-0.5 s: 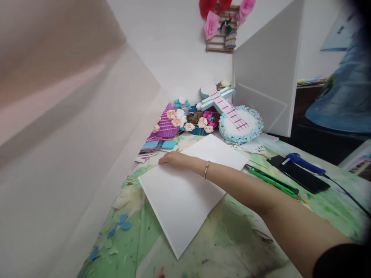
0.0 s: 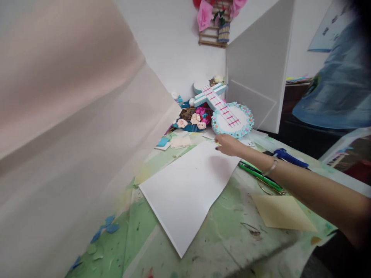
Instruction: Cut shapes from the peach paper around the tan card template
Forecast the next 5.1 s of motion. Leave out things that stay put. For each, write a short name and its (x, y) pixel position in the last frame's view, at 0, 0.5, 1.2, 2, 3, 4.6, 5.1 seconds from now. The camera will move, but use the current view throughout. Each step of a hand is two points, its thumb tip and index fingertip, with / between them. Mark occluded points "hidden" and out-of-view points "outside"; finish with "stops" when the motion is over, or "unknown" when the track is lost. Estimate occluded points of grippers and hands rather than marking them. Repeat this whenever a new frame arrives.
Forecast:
large peach paper sheet: hidden (149, 182) (184, 184) (184, 182) (187, 186) hidden (182, 179)
green utility knife: (261, 178) (264, 175) (280, 169) (283, 178) (280, 178) (248, 163) (221, 164)
tan card template: (282, 212) (282, 212) (282, 212) (282, 212) (282, 212) (237, 182) (204, 168)
right hand: (217, 149)/(215, 144) (247, 168)/(245, 158) (257, 162)/(257, 161) (264, 173)/(265, 171) (271, 174)/(260, 155) (237, 172)/(240, 172) (208, 162)/(210, 160)

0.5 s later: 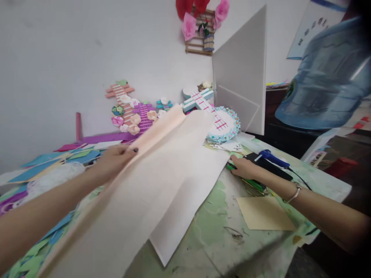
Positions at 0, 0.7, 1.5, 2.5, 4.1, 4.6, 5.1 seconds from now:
large peach paper sheet: (136, 189) (175, 190) (175, 188) (178, 192) hidden (172, 185) (168, 186)
green utility knife: (246, 177) (259, 170) (262, 178) (258, 179) (226, 166) (202, 168) (204, 169)
tan card template: (264, 213) (264, 213) (264, 213) (264, 213) (219, 185) (189, 172) (191, 172)
left hand: (142, 153)/(138, 160) (180, 160)/(178, 158) (178, 158)/(174, 155) (180, 160)/(176, 158) unknown
right hand: (233, 170)/(231, 161) (241, 164)/(241, 163) (248, 175)/(248, 172) (253, 175)/(244, 157) (220, 175)/(223, 175) (194, 166)/(195, 164) (196, 168)/(198, 167)

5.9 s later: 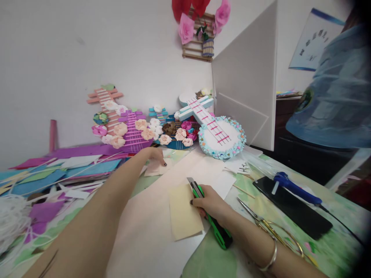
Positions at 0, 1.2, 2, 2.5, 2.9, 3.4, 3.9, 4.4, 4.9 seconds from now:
large peach paper sheet: (162, 212) (162, 212) (152, 221) (132, 224) (142, 220) (153, 221) (154, 230) (144, 239) (142, 238)
green utility knife: (210, 214) (210, 213) (207, 213) (203, 219) (202, 226) (213, 218) (210, 222) (206, 226) (206, 226)
tan card template: (185, 212) (185, 212) (183, 215) (176, 229) (175, 244) (189, 233) (186, 241) (183, 250) (183, 250)
small peach paper scrap: (158, 167) (111, 162) (108, 167) stops
left hand: (166, 158)/(164, 157) (116, 149)/(113, 148) (144, 200)/(140, 198) (122, 209)/(115, 208) (129, 203)/(125, 199) (143, 217)/(143, 196) (138, 226)/(134, 202) (135, 219)/(132, 214) (134, 219)/(130, 214)
right hand: (195, 205)/(194, 200) (193, 205)/(194, 200) (192, 207)/(194, 203) (184, 217)/(187, 212) (184, 226)/(186, 219) (195, 220)/(196, 215) (193, 225)/(196, 221) (189, 230)/(193, 228) (189, 230)/(193, 227)

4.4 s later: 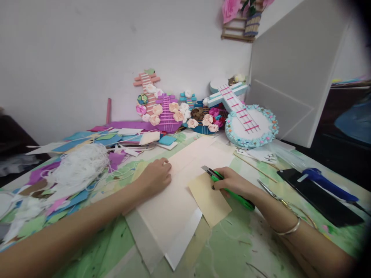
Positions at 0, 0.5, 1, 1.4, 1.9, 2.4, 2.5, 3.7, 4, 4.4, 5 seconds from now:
large peach paper sheet: (174, 193) (173, 191) (170, 181) (173, 183) (177, 181) (178, 180) (179, 181) (174, 177) stops
green utility knife: (230, 188) (229, 188) (229, 187) (231, 185) (232, 183) (233, 181) (233, 182) (189, 190) (187, 194) stops
tan card template: (209, 199) (209, 199) (211, 197) (212, 194) (214, 189) (215, 186) (215, 186) (170, 212) (172, 215) (172, 214) (171, 218)
left hand: (172, 175)/(169, 172) (171, 175)/(168, 172) (154, 153)/(153, 150) (152, 158)/(151, 154) (154, 158)/(152, 153) (158, 156)/(155, 152) (158, 154)/(155, 150) (148, 232)/(157, 196) (144, 230)/(154, 194) (142, 220)/(152, 193) (144, 219)/(153, 193)
right hand: (215, 189)/(218, 187) (215, 188)/(219, 187) (215, 187)/(218, 186) (217, 185)/(219, 183) (218, 181)/(221, 179) (219, 179)/(221, 176) (219, 179)/(221, 176) (172, 198)/(173, 194) (173, 201)/(179, 199) (173, 201)/(179, 199) (174, 204)/(179, 202)

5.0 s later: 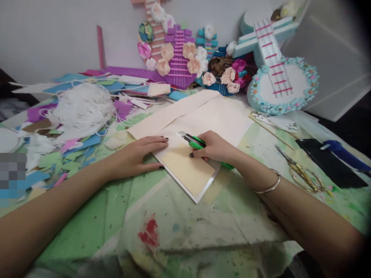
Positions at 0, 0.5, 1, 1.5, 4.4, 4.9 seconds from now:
left hand: (164, 165)/(170, 145) (164, 166)/(171, 146) (163, 164)/(172, 152) (160, 160)/(171, 154) (152, 179)/(167, 171) (164, 181)/(180, 171)

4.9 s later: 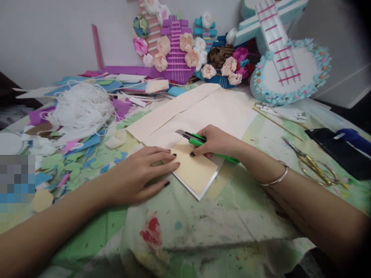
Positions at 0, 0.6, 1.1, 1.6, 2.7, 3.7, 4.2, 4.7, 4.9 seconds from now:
green utility knife: (207, 147) (207, 146) (207, 146) (206, 146) (211, 144) (217, 144) (217, 147) (236, 131) (236, 102)
left hand: (164, 178)/(181, 167) (166, 178)/(183, 163) (167, 179)/(183, 169) (174, 188)/(192, 169) (204, 207)/(207, 165) stops
right hand: (193, 155)/(199, 152) (194, 154)/(200, 152) (193, 154)/(201, 152) (194, 155)/(200, 151) (201, 151)/(204, 151) (220, 150)/(197, 135) (218, 149)/(196, 124) (226, 117)/(208, 111) (222, 120)/(209, 111)

